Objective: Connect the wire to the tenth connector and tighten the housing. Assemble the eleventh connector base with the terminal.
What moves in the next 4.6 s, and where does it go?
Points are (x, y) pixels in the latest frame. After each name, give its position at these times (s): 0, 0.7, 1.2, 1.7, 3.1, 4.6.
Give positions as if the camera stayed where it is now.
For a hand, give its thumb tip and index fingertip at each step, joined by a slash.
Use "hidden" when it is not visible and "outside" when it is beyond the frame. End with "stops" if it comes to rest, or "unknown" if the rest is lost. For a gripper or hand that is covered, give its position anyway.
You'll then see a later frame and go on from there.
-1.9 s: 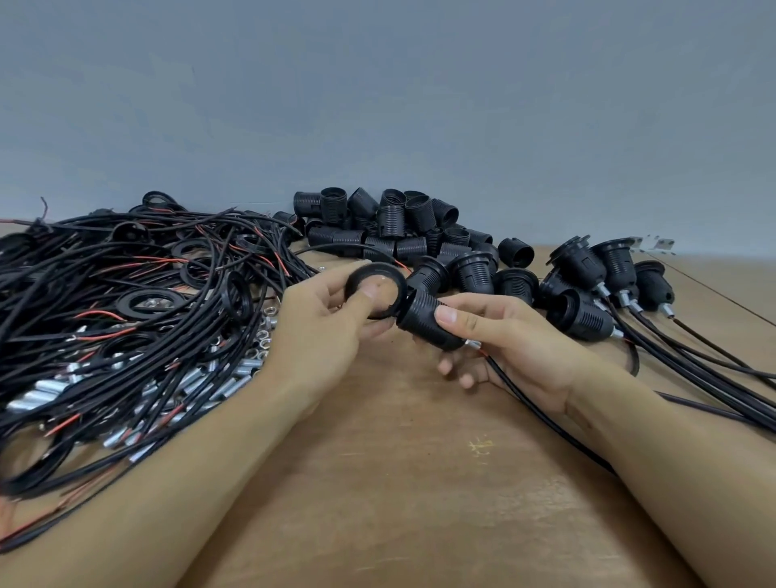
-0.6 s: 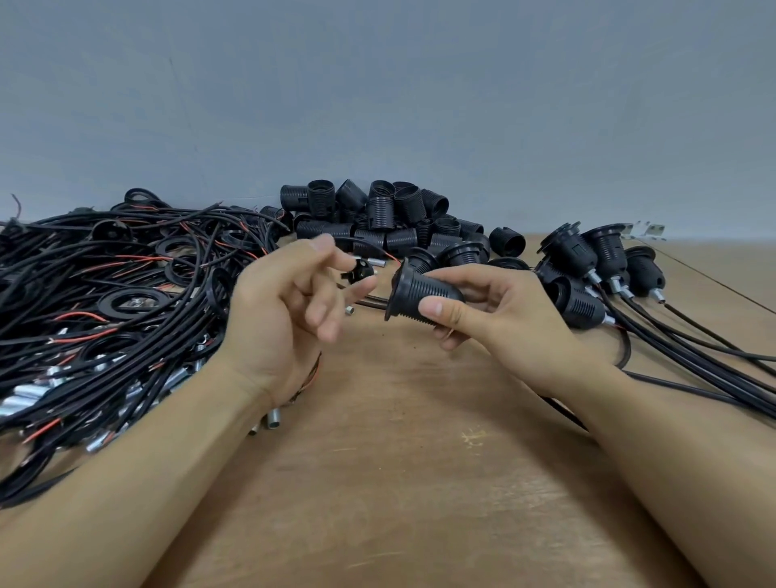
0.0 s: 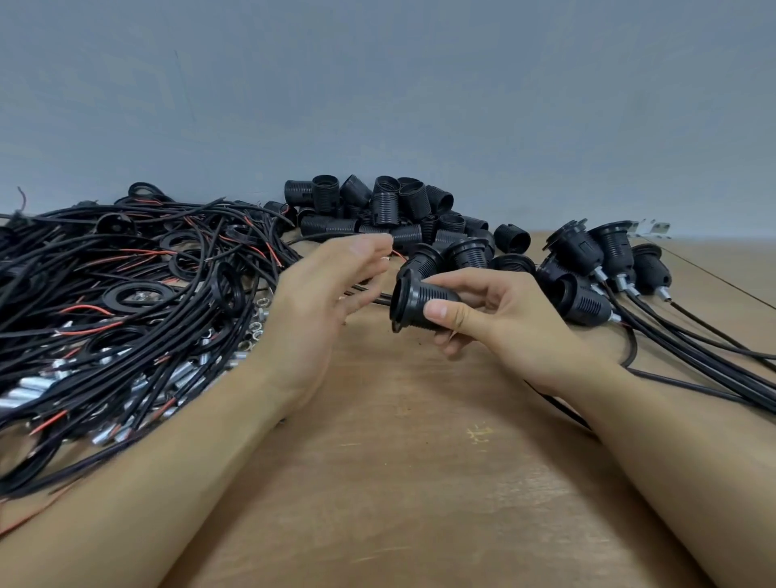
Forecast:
black lamp socket with attached cable: (428, 304) (594, 189) (532, 238) stops
black plastic shade ring: (403, 299) (591, 165) (522, 227) stops
small silver hex nut: hidden hidden hidden hidden (335, 270) (395, 283)
silver threaded metal tube: hidden hidden hidden hidden (436, 275) (401, 283)
left hand: (365, 248)/(394, 250) (370, 262)/(388, 244) (339, 274)/(350, 283) (262, 319)/(271, 307) (340, 276)/(345, 268) (386, 286)/(394, 271)
right hand: (429, 307)/(416, 286) (583, 200)/(628, 190) (552, 236)/(553, 216) (443, 282)/(431, 276) (422, 285)/(429, 280) (407, 281)/(409, 284)

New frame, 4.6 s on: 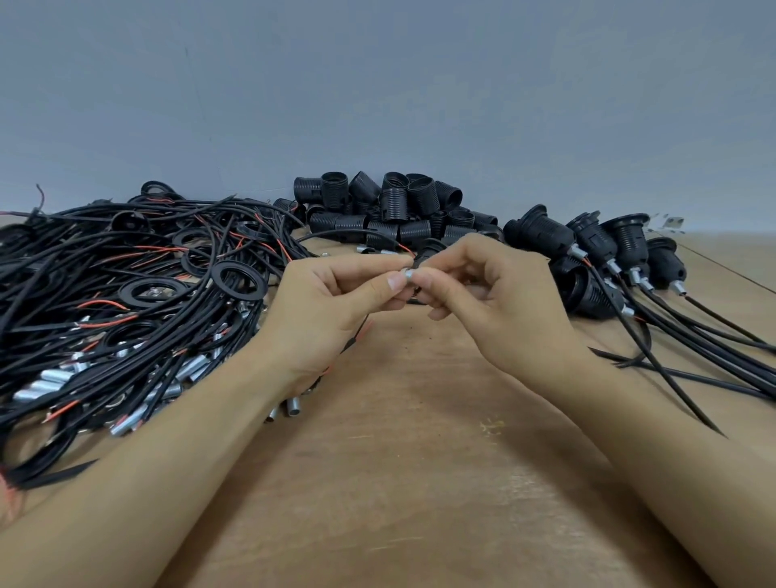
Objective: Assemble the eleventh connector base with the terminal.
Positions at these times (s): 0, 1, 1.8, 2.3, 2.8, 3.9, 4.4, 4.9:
small silver hex nut: (406, 276) (414, 281) (409, 274) (417, 268) (419, 271) (424, 267) (428, 266) (424, 273)
silver threaded metal tube: (412, 276) (420, 280) (415, 274) (427, 268) (426, 272) (429, 270) (432, 269) (427, 275)
left hand: (397, 279)/(405, 265) (406, 290)/(413, 267) (399, 272)/(406, 257) (371, 285)/(384, 214) (370, 274)/(389, 214) (284, 280)/(286, 254) (261, 269)/(251, 266) (190, 287)/(159, 287)
right hand: (419, 274)/(420, 278) (423, 263)/(425, 288) (426, 265)/(421, 307) (437, 247)/(436, 305) (433, 248)/(442, 309) (429, 267)/(429, 290) (432, 268)/(432, 285) (427, 273)/(428, 290)

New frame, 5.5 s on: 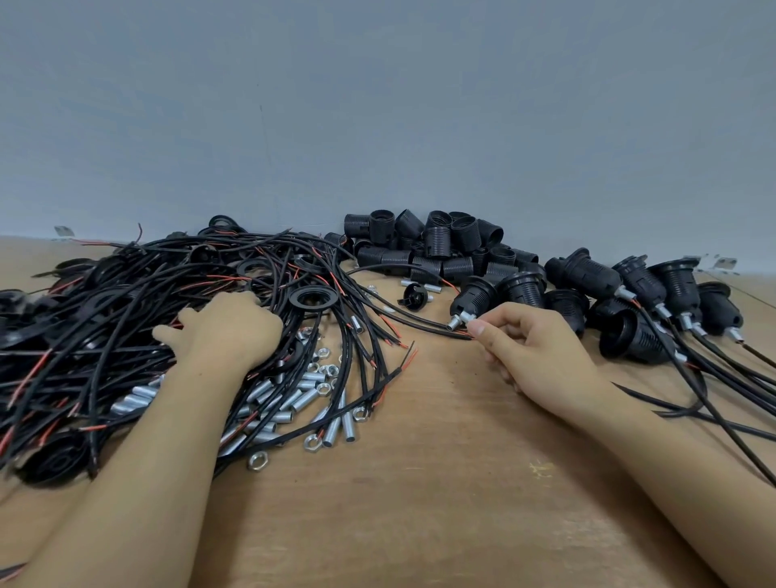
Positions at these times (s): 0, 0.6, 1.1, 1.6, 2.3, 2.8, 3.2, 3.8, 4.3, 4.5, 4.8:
small silver hex nut: (467, 318) (457, 322) (457, 325) (459, 325) (454, 327) (454, 325) (455, 324) (457, 324) (463, 312) stops
silver threaded metal tube: (470, 320) (461, 325) (461, 328) (463, 328) (458, 330) (459, 328) (459, 327) (462, 328) (467, 314) stops
black domed socket base cap: hidden hidden hidden hidden hidden hidden hidden (269, 264) (424, 291) (446, 330) (442, 325)
left hand: (249, 318)/(258, 308) (278, 259)/(285, 259) (293, 258)/(303, 254) (284, 246)/(281, 234) (249, 290)/(226, 282) (239, 261)/(239, 251) (279, 282)/(294, 265) (261, 256)/(255, 257) (418, 300)/(426, 281) (443, 331)/(462, 320) (441, 313)/(443, 307)
right hand: (470, 321)/(471, 335) (462, 329)/(466, 344) (461, 332)/(464, 346) (462, 330)/(465, 343) (459, 333)/(461, 347) (463, 331)/(464, 345) (462, 330)/(464, 343) (465, 328)/(467, 341) (469, 318)/(466, 326) (465, 327)/(464, 335) (473, 324)/(467, 333)

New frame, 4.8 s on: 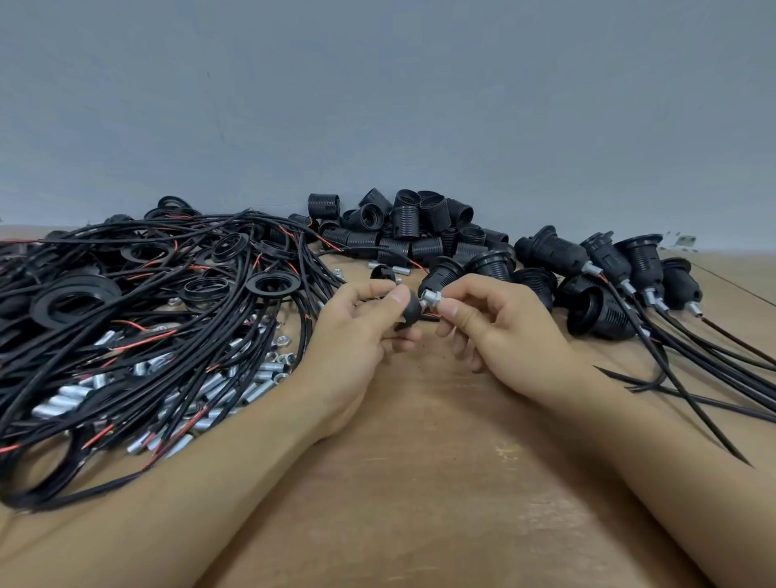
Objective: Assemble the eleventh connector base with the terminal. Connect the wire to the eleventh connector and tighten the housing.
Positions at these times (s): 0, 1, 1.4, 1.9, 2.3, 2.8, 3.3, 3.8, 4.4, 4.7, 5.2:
small silver hex nut: (428, 298) (439, 301) (436, 304) (438, 309) (438, 313) (444, 309) (442, 305) (450, 296) (464, 277) hidden hidden
silver threaded metal tube: (434, 299) (449, 300) (446, 303) (447, 309) (442, 312) (447, 309) (446, 304) (454, 294) (468, 277) hidden hidden
black domed socket base cap: (406, 307) (421, 303) (420, 306) (422, 312) (425, 314) (428, 310) (426, 307) (433, 297) (445, 279) (475, 244) (480, 238)
black cable with red and black leads: hidden hidden hidden hidden hidden hidden hidden hidden (324, 231) (451, 306) (469, 313)
left hand: (405, 294)/(407, 287) (423, 313)/(430, 286) (422, 311)/(429, 284) (424, 313)/(433, 287) (430, 316)/(435, 289) (442, 322)/(446, 287) (433, 325)/(434, 280) (334, 281)/(298, 283) (311, 226)/(320, 225) (474, 346)/(468, 328) (476, 354)/(467, 345)
right hand: (439, 305)/(433, 314) (459, 263)/(447, 341) (459, 261)/(444, 330) (464, 252)/(447, 329) (436, 295)/(449, 325) (440, 284)/(450, 334) (443, 272)/(454, 331) (455, 269)/(455, 314) (472, 257)/(462, 298) (490, 245)/(479, 283) (491, 239)/(474, 269)

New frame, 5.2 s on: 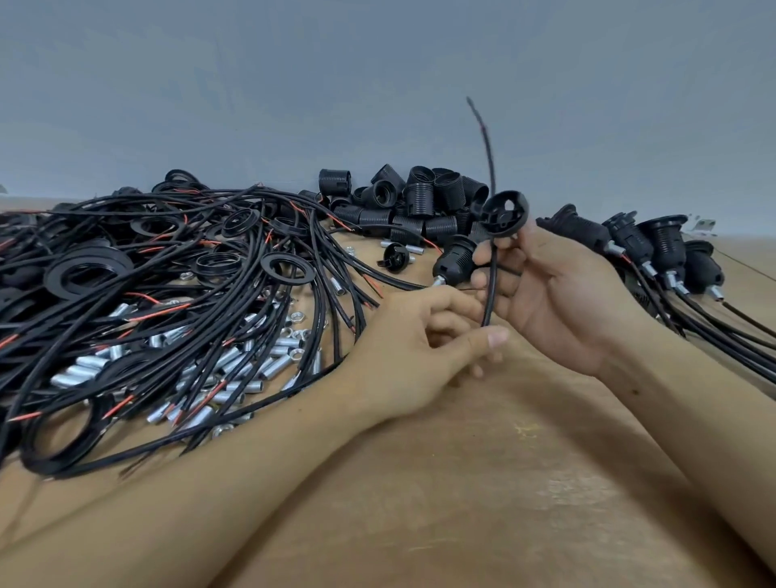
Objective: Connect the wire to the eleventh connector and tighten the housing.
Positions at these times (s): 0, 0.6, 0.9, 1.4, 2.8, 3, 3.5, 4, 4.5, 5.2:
small silver hex nut: hidden hidden hidden hidden (474, 288) (504, 270) (490, 302) (478, 341) (500, 363) (538, 334)
silver threaded metal tube: hidden hidden hidden hidden (480, 290) (509, 271) (498, 305) (485, 345) (507, 368) (542, 341)
black domed socket base cap: (504, 213) (448, 272) (469, 254) (461, 257) (456, 288) (489, 269) (474, 301) (461, 332) (484, 350) (525, 315)
black cable with red and black leads: (491, 291) (440, 242) (297, 228) (256, 209) (379, 265) (428, 255) (445, 292) (436, 303) (439, 294) (510, 245)
left hand: (497, 333)/(488, 323) (476, 306)/(485, 300) (390, 232)/(395, 228) (412, 242)/(413, 237) (434, 268)/(447, 277) (354, 207)/(376, 235) (428, 272)/(431, 273) (430, 281)/(410, 242) (433, 274)/(431, 270) (431, 191)/(431, 196)
right hand: (515, 215)/(497, 245) (472, 255)/(453, 272) (493, 252)/(481, 260) (487, 257)/(470, 265) (481, 290)/(478, 295) (506, 271)/(508, 283) (487, 293)/(484, 281) (433, 298)/(430, 304) (437, 293)/(444, 295) (505, 232)/(511, 256)

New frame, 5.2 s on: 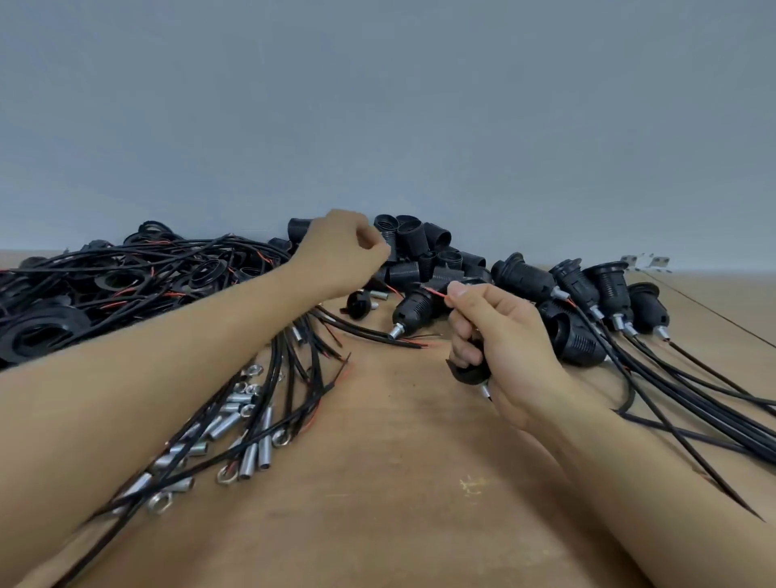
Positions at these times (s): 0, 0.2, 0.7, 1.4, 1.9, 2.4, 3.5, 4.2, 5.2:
black domed socket base cap: (470, 367) (466, 369) (486, 357) hidden hidden hidden (438, 386) (424, 396) (435, 411)
black cable with red and black leads: (453, 299) (448, 307) (468, 292) (446, 327) (442, 336) (443, 340) (401, 340) (398, 352) (395, 368)
black threaded socket body: (403, 274) (415, 268) (389, 223) (370, 347) (376, 347) (386, 349) (384, 348) (365, 352) (371, 364)
left hand: (386, 244)/(386, 249) (407, 265)/(413, 250) (388, 210)/(386, 216) (374, 306)/(386, 343) (372, 307)/(392, 340) (377, 309)/(403, 334) (372, 300)/(408, 322) (357, 336)/(358, 326) (362, 346)/(375, 336)
right hand: (449, 286)/(455, 310) (443, 289)/(444, 311) (466, 280)/(456, 287) (408, 317)/(411, 335) (400, 326)/(406, 341) (399, 326)/(403, 332) (401, 325)/(397, 340) (397, 338)/(396, 348) (390, 353)/(390, 357)

